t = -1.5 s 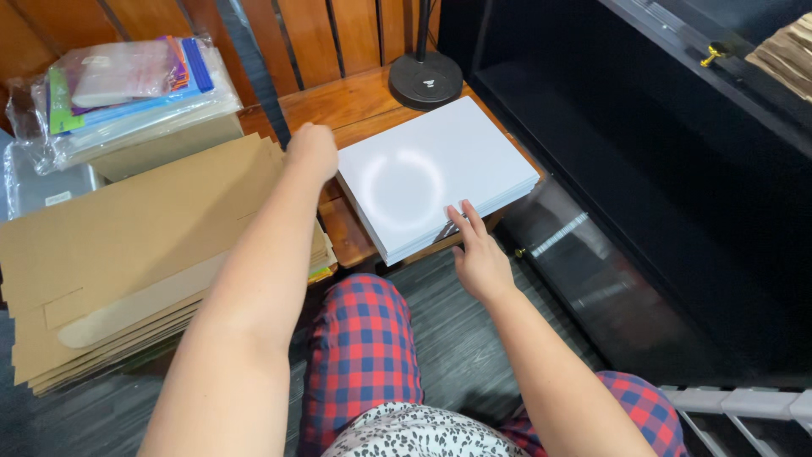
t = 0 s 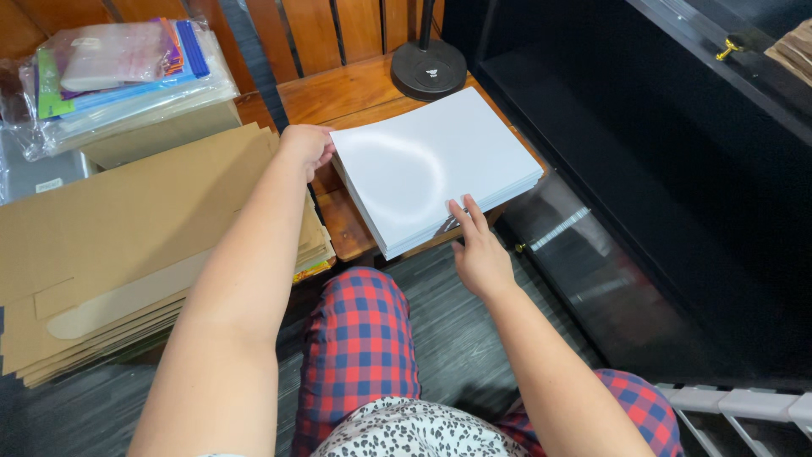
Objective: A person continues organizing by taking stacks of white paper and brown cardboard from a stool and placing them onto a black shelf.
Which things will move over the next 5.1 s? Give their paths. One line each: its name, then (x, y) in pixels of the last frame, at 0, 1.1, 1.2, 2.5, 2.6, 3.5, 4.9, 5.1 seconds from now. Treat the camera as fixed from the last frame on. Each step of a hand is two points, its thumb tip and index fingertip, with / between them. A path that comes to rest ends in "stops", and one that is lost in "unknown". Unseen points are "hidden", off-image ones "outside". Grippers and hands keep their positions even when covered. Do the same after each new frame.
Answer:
white paper sheet: (435, 163) (438, 159) (439, 158) (439, 160) (438, 160) (437, 166) (474, 160) (478, 161)
left hand: (329, 141)/(332, 130) (354, 126)/(342, 94) (354, 125)/(343, 94) (375, 169)/(378, 172) (373, 180)/(376, 184) (381, 193)/(379, 189) (426, 207)/(407, 186) (426, 202)/(408, 178)
right hand: (457, 247)/(452, 204) (455, 248)/(451, 204) (456, 248)/(450, 204) (454, 241)/(454, 210) (453, 235)/(456, 226) (418, 235)/(420, 239) (521, 223)/(519, 220) (527, 221)/(527, 209)

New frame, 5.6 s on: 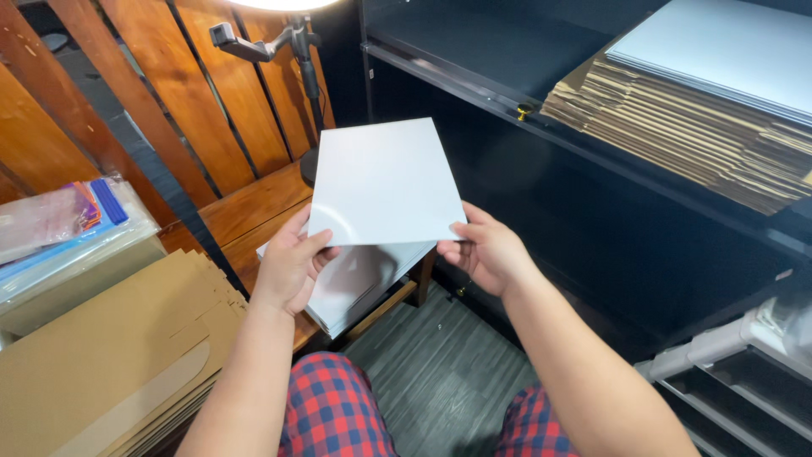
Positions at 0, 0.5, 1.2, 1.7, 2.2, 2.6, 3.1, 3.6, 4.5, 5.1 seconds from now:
white paper sheet: (384, 178) (472, 59) outside (732, 16) (720, 40) (716, 48) (713, 52) (706, 52) (706, 52) hidden
left hand: (331, 231)/(315, 200) (405, 115)/(388, 83) (618, 12)/outside (658, 27)/(646, 4) (651, 40)/(636, 21) (643, 52)/(627, 39) (630, 58)/(613, 46) (460, 213)/(452, 187) (364, 277)/(356, 262) (366, 276)/(352, 257)
right hand: (453, 224)/(453, 203) (574, 130)/(570, 97) outside outside outside outside outside (746, 219)/(753, 202) (392, 277)/(388, 260) (376, 285)/(374, 263)

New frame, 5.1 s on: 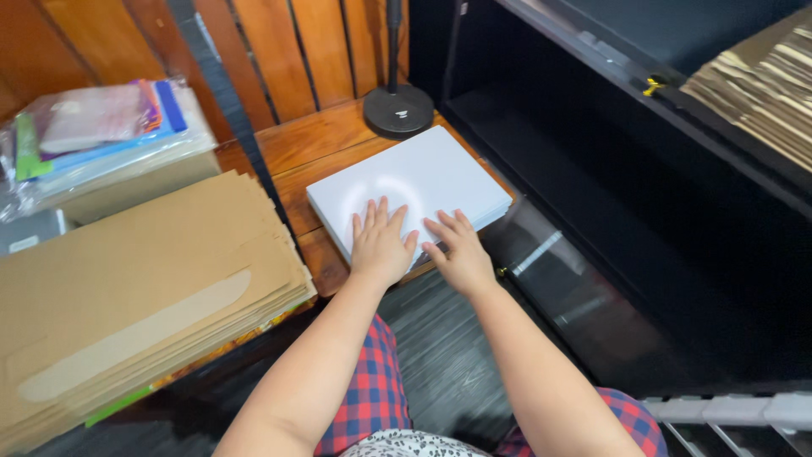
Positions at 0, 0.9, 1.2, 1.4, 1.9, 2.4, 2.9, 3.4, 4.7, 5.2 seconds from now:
white paper sheet: (410, 192) (410, 192) (410, 192) (410, 192) (409, 194) (405, 194) (408, 194) (403, 201) (451, 204) (459, 200)
left hand: (416, 233)/(404, 210) (311, 190)/(313, 185) (303, 197)/(301, 198) (310, 191)/(311, 189) (316, 182)/(310, 181) (366, 208)/(342, 221) (366, 219)/(361, 217) (357, 215)/(331, 210) (399, 248)/(385, 232) (411, 243)/(394, 219)
right hand: (424, 245)/(426, 221) (423, 243)/(426, 221) (424, 243)/(427, 221) (424, 243)/(427, 221) (424, 242)/(427, 220) (426, 243)/(434, 226) (381, 245)/(383, 258) (393, 263)/(394, 269) (508, 260)/(505, 259) (509, 252)/(510, 237)

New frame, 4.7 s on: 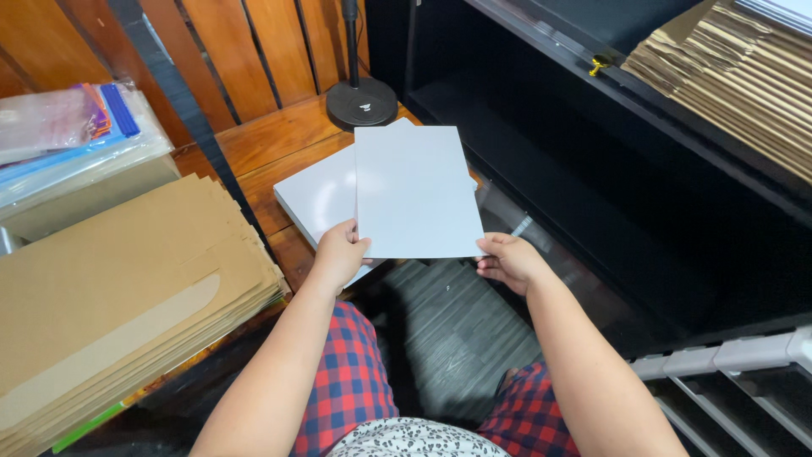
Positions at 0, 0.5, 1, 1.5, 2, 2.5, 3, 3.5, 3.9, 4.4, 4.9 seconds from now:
white paper sheet: (414, 190) (418, 185) (437, 113) outside outside outside outside outside outside outside outside
left hand: (367, 239)/(353, 224) (378, 232)/(361, 211) (370, 174)/(356, 136) (497, 20)/outside outside outside outside outside outside (766, 16)/outside (506, 176)/(512, 156)
right hand: (475, 242)/(473, 241) (475, 233)/(476, 220) (509, 182)/(507, 157) (719, 79)/(718, 36) outside outside outside outside outside outside (726, 165)/(730, 155)

